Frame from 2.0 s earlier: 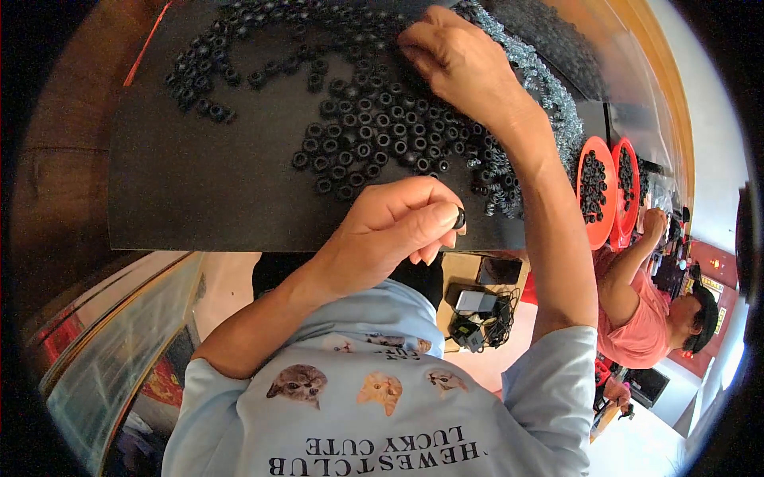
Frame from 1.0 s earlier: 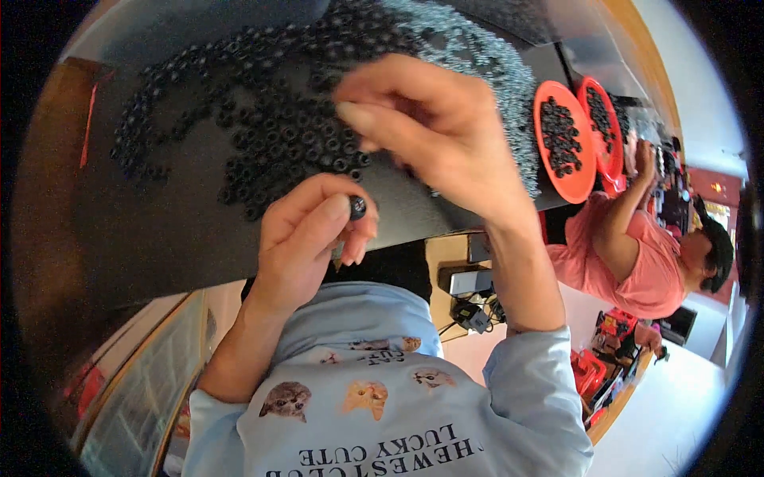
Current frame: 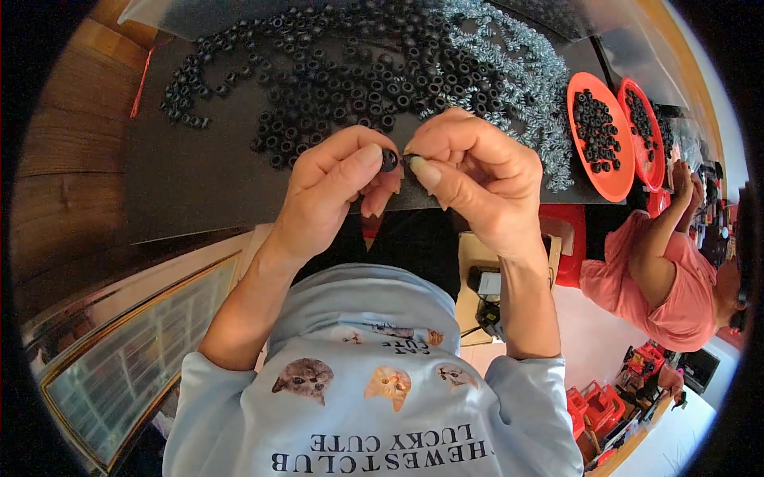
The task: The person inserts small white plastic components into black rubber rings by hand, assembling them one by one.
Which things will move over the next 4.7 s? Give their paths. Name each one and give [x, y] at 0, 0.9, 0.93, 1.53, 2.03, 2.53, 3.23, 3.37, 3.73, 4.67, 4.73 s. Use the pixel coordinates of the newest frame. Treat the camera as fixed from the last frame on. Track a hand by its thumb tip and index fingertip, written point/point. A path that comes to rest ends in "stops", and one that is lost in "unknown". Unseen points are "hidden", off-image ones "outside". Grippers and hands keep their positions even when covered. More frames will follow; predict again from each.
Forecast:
black round ring body: [387, 160] [393, 156] [393, 157] [397, 162] [393, 163] [397, 178] [396, 182] [393, 179] [392, 191] [375, 188] [368, 176]
small black plunger insert: [409, 161] [406, 155] [406, 156] [409, 163] [402, 167] [407, 189] [404, 194] [400, 190] [391, 199] hidden hidden
left hand: [369, 145]/[394, 155] [373, 142]/[398, 155] [374, 143]/[399, 156] [382, 148]/[403, 162] [373, 142]/[398, 163] [383, 151]/[402, 187] [380, 160]/[400, 190] [376, 153]/[395, 188] [381, 162]/[375, 206] [365, 153]/[375, 188] [377, 160]/[370, 178]
right hand: [424, 169]/[417, 157] [411, 163]/[414, 151] [411, 163]/[415, 149] [424, 167]/[419, 158] [408, 178]/[419, 175] [397, 210]/[414, 188] [400, 200]/[409, 165] [393, 205]/[390, 153] [386, 221]/[388, 167] [379, 206]/[390, 183] [378, 196]/[395, 185]

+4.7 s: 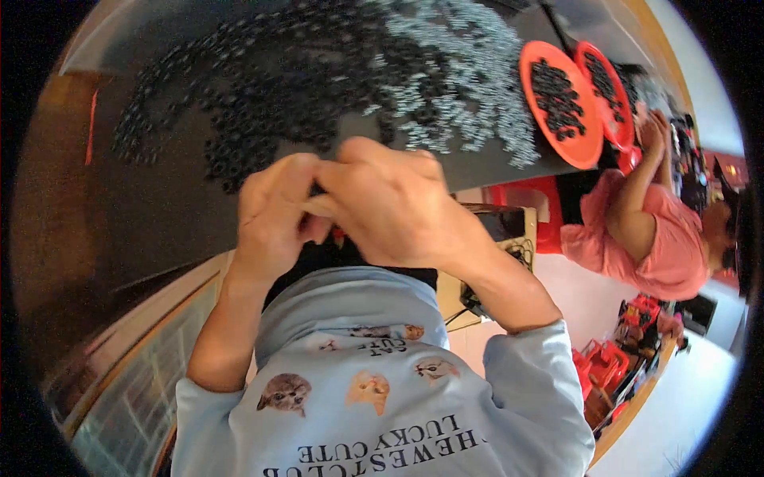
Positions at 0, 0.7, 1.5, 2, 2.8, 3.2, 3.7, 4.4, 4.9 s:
black round ring body: hidden hidden hidden [331, 111] [307, 223] [308, 218] [304, 207] [268, 168] [288, 173]
left hand: [322, 171]/[321, 187] [326, 170]/[339, 216] [391, 211]/[350, 227] [400, 222]/[375, 222] [292, 227]/[315, 234] [307, 235]/[323, 220] [309, 214]/[306, 208] [253, 168]/[285, 175] [286, 170]/[311, 187]
right hand: [328, 207]/[344, 193] [577, 104]/[579, 87] [362, 110]/[354, 76] [348, 116]/[343, 104] [331, 238]/[310, 220] [329, 232]/[322, 223] [329, 209]/[331, 205] [347, 108]/[345, 99] [324, 197]/[307, 159]

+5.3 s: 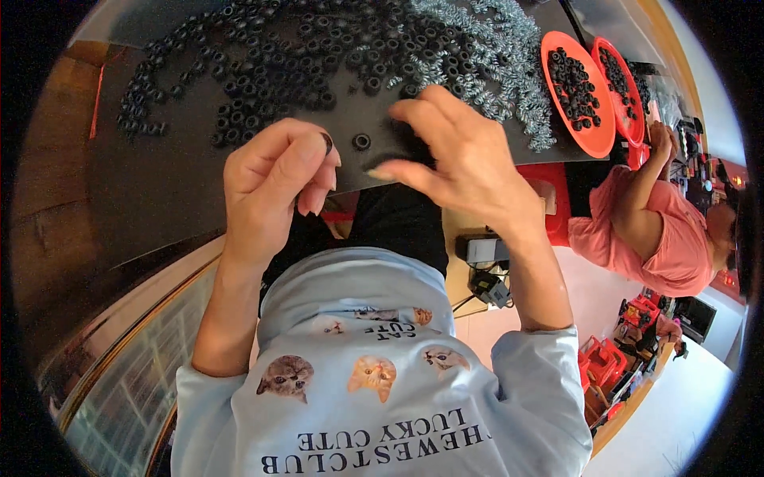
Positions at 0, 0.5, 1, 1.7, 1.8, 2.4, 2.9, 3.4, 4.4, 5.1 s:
black round ring body: [325, 143] [315, 136] [327, 144] [324, 147] [316, 145] [306, 139] [307, 144] [307, 149] [306, 142] [320, 148]
small silver spring: hidden hidden hidden [469, 112] [465, 110] [310, 121] [311, 136] [312, 148] [313, 141] [325, 147]
small black plunger insert: hidden hidden hidden hidden hidden hidden hidden [386, 86] [356, 120] [336, 137]
left hand: [308, 135]/[333, 155] [296, 125]/[330, 144] [310, 137]/[334, 152] [312, 137]/[332, 150] [303, 133]/[326, 146] [273, 122]/[320, 138] [273, 120]/[317, 138] [285, 143]/[322, 157] [283, 135]/[315, 149] [295, 137]/[329, 156]
right hand: [392, 162]/[407, 120] [461, 72]/[458, 61] [460, 117]/[453, 103] [484, 116]/[480, 103] [480, 114]/[478, 101] [324, 132]/[314, 123] [326, 158]/[311, 130] [398, 96]/[386, 75] [376, 122]/[358, 116] [351, 138]/[340, 126]

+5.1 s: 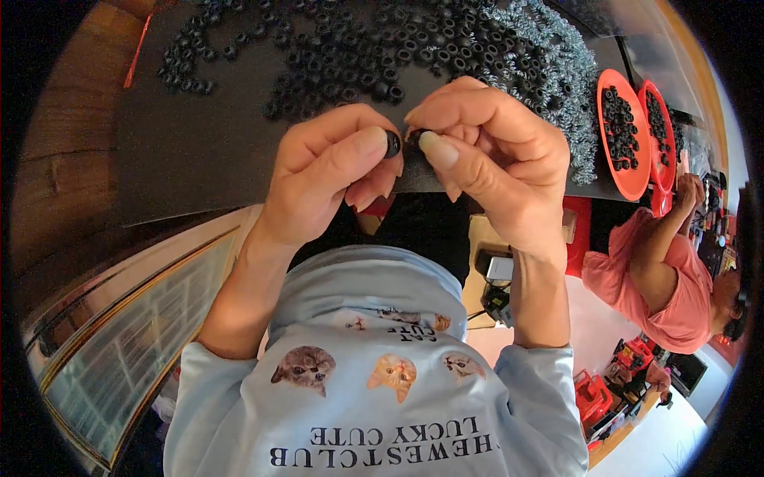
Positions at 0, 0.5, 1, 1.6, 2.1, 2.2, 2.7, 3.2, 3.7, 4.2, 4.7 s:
black round ring body: [389, 144] [392, 144] [393, 152] [404, 171] [415, 188] [419, 191] [413, 174] [415, 158] [418, 162] [420, 195] [413, 199]
small black plunger insert: [417, 138] [402, 145] [408, 154] [421, 173] [432, 194] [433, 196] [427, 179] [426, 163] [429, 169] [432, 203] [415, 211]
left hand: [367, 127]/[394, 154] [369, 124]/[392, 157] [374, 133]/[396, 169] [385, 156]/[401, 184] [409, 188]/[403, 195] [410, 190]/[401, 196] [402, 177]/[416, 188] [405, 153]/[417, 169] [408, 156]/[419, 158] [417, 187]/[414, 189] [409, 188]/[385, 217]
right hand: [432, 143]/[422, 128] [417, 152]/[409, 132] [414, 167]/[419, 143] [420, 184]/[426, 170] [431, 202]/[431, 153] [432, 204]/[427, 141] [430, 185]/[421, 128] [412, 172]/[428, 153] [423, 178]/[438, 157] [425, 218]/[430, 173] [402, 228]/[411, 174]

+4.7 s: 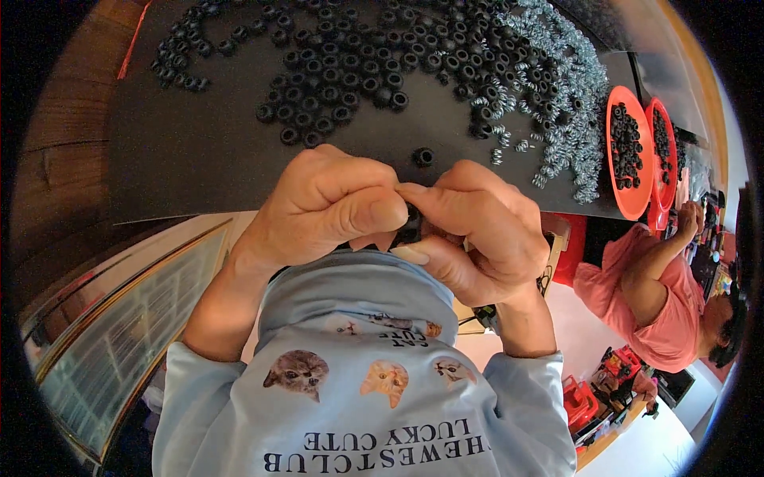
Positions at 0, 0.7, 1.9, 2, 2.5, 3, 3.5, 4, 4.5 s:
black round ring body: [409, 221] [396, 212] [395, 172] [400, 174] [409, 176] hidden hidden hidden hidden
left hand: [406, 212]/[378, 235] [393, 204]/[378, 218] [376, 156]/[385, 195] [379, 162]/[388, 199] [389, 163]/[392, 197] [391, 188]/[390, 217] [407, 189]/[402, 213] [416, 201]/[399, 220] [424, 212]/[401, 215]
right hand: [396, 249]/[409, 195] [376, 230]/[398, 191] [401, 194]/[418, 161] [406, 203]/[427, 177] [415, 212]/[425, 166] [405, 235]/[439, 229] [639, 166]/[645, 154] [516, 170]/[532, 144] [493, 108]/[490, 87]

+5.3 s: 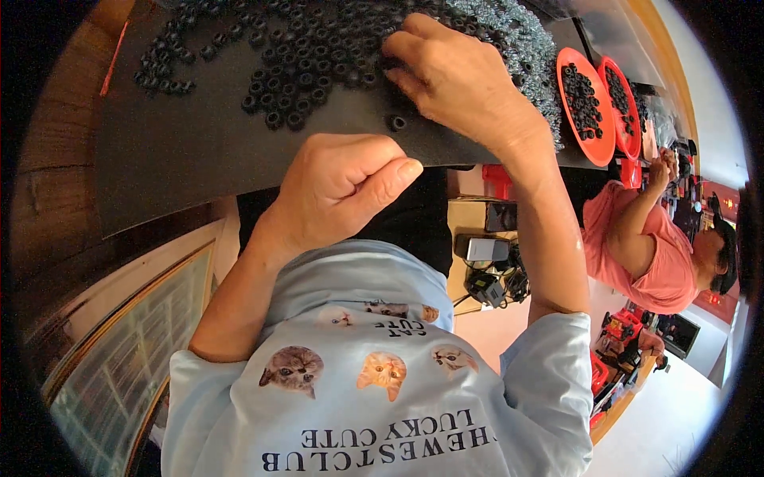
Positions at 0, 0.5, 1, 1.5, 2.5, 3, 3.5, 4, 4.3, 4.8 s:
black round ring body: hidden hidden [451, 99] [445, 108] [383, 132] [380, 133] [370, 123] [377, 128] [359, 127] hidden
left hand: [405, 170]/[387, 180] [408, 169]/[391, 177] [406, 174]/[391, 181] [406, 171]/[392, 175] [360, 124]/[386, 132] [367, 124]/[383, 125] [353, 113]/[377, 115] [354, 116]/[376, 112] [349, 122]/[375, 114] [387, 132]/[387, 142]
right hand: [401, 69]/[401, 52] [410, 67]/[403, 52] [477, 98]/[475, 83] [448, 120]/[460, 104] [397, 157]/[390, 110] [438, 139]/[439, 108] [449, 75]/[445, 59] [392, 145]/[384, 104] [383, 165]/[376, 116] [488, 73]/[483, 61]

